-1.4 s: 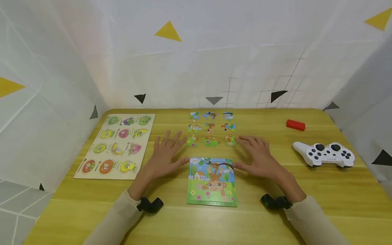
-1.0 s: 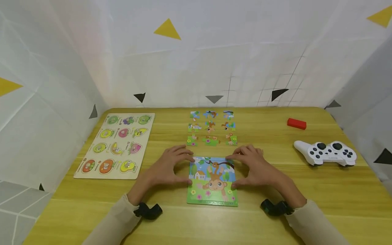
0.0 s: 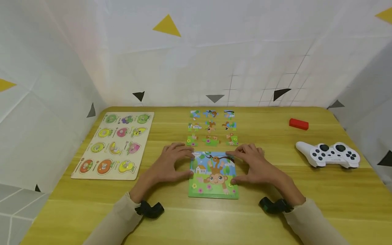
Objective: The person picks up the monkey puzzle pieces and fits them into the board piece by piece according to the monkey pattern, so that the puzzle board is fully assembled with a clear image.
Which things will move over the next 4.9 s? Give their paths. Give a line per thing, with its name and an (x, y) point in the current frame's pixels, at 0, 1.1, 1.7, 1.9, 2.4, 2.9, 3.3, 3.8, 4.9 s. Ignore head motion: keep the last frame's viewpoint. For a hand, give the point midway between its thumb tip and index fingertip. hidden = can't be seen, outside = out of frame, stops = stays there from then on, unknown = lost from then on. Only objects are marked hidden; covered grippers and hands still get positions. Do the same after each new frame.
puzzle piece with cloud and leaves: (195, 114) (195, 114) (195, 114) (195, 114) (195, 114) (195, 114) (194, 112) (196, 112) (199, 157)
left hand: (198, 165) (199, 171) stops
right hand: (232, 167) (232, 166) (222, 131) (214, 123) (202, 112) (198, 115) (198, 112) (201, 109) (205, 155)

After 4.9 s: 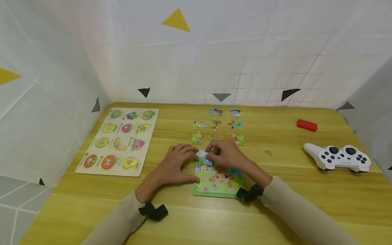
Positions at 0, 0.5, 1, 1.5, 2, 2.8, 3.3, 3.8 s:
right hand: (211, 155) (208, 162) (208, 161) (208, 161) (219, 140) (227, 115) (224, 113) (222, 113)

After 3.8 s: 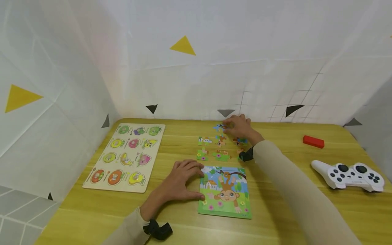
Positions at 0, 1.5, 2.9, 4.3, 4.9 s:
puzzle piece with branch and monkey tail: (220, 127) (221, 127) (224, 170) stops
right hand: (227, 127) (227, 126) (231, 170) (226, 176) (225, 177)

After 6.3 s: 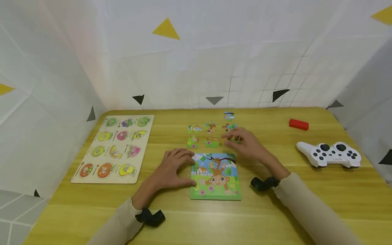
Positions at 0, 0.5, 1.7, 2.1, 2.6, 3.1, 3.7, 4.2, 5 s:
puzzle piece with dark branch and sky: (229, 116) (229, 116) (229, 116) (229, 114) (233, 111) (233, 116) (226, 148) (226, 158) (226, 160)
right hand: (228, 141) (237, 124) (232, 113) (233, 114) (237, 109) (239, 115) (231, 147) (230, 159) (229, 159)

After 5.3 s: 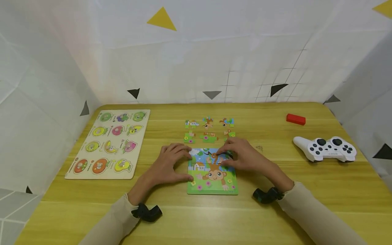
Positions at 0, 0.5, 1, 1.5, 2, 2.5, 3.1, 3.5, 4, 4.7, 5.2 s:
puzzle piece with house and fence: (192, 124) (192, 124) (192, 124) (192, 124) (192, 124) (192, 124) (192, 124) (191, 123) (191, 123) (198, 132) (202, 152)
right hand: (223, 160) (223, 161) (223, 160) (218, 144) (204, 127) (198, 124) (195, 124) (195, 124) (194, 124) (201, 132) (206, 154)

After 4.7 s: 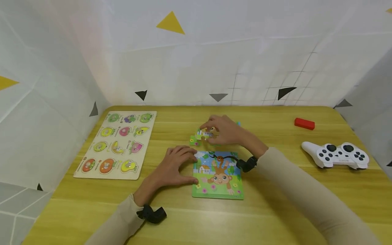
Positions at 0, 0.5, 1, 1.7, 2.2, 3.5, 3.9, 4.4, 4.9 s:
puzzle piece with house and fence: (204, 134) (208, 155) (204, 170) stops
right hand: (207, 135) (211, 156) (209, 176) (208, 177) (207, 176) (219, 138) (221, 123) (218, 125) (217, 124)

